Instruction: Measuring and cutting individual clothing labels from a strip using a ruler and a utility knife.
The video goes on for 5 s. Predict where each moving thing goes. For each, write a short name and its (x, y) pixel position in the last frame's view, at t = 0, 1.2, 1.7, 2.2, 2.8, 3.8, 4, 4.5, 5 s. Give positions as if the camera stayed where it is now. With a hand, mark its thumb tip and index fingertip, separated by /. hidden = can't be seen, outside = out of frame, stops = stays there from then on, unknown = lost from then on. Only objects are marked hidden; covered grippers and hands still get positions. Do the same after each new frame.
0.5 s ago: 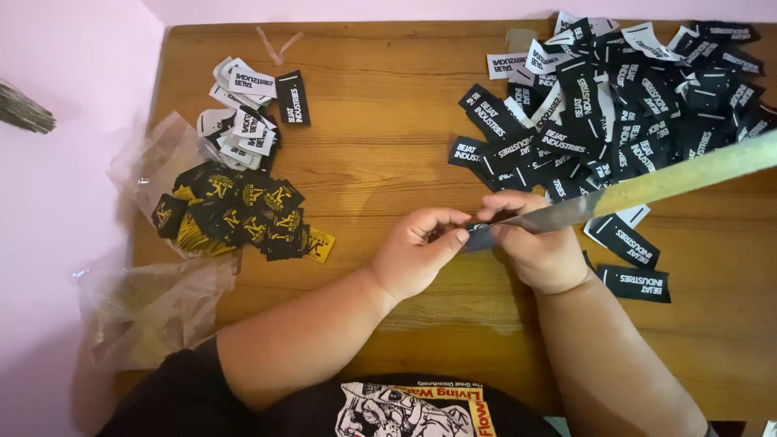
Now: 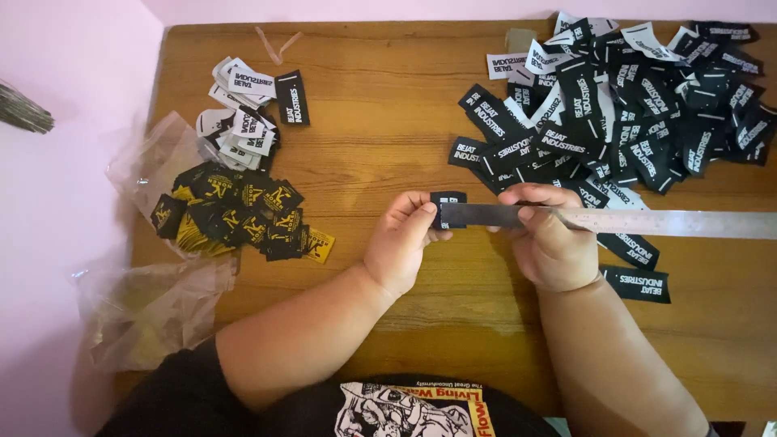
steel ruler: (619, 221) (623, 242) (619, 241) (616, 241) (587, 226) (413, 149) stops
black woven clothing label: (448, 209) (463, 227) (462, 227) (463, 227) (468, 245) (445, 213) (455, 216) (465, 212) (465, 211)
left hand: (433, 206)/(436, 204) (450, 221)/(448, 207) (454, 220)/(452, 210) (453, 221)/(452, 209) (468, 249)/(466, 235) (434, 202)/(429, 198) (440, 212)/(435, 206) (436, 207)/(434, 207) (434, 202)/(430, 210)
right hand: (518, 219)/(524, 192) (488, 216)/(471, 207) (489, 215)/(472, 212) (489, 216)/(472, 209) (528, 196)/(497, 217) (480, 229)/(469, 208) (453, 236)/(458, 224) (497, 209)/(497, 208) (497, 207)/(497, 206)

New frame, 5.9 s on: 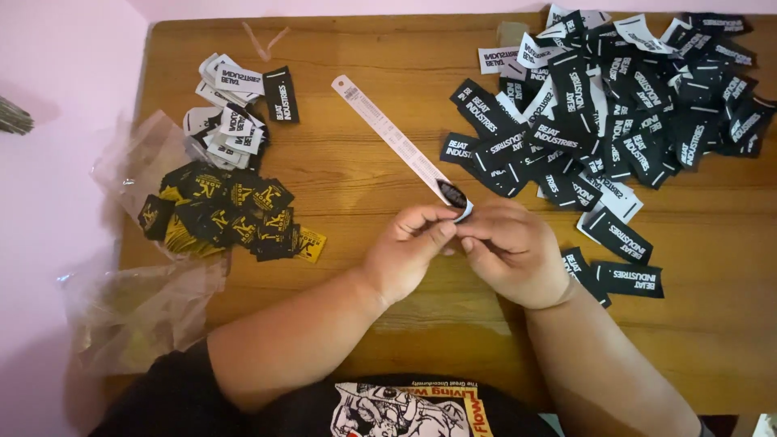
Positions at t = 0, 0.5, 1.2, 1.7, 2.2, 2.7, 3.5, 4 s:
black woven clothing label: (456, 204) (452, 242) (455, 216) (464, 216) (447, 216) (457, 212) (489, 226) (497, 231)
left hand: (456, 227)/(458, 217) (429, 220)/(430, 220) (421, 202)/(420, 203) (480, 275)/(467, 207) (431, 210)/(444, 203) (423, 204)/(443, 197) (463, 242)/(471, 230) (362, 159)/(351, 141)
right hand: (454, 239)/(448, 231) (460, 241)/(449, 214) (481, 211)/(486, 214) (450, 241)/(446, 225) (480, 214)/(484, 188) (490, 209)/(494, 215) (474, 240)/(482, 214) (480, 241)/(494, 228)

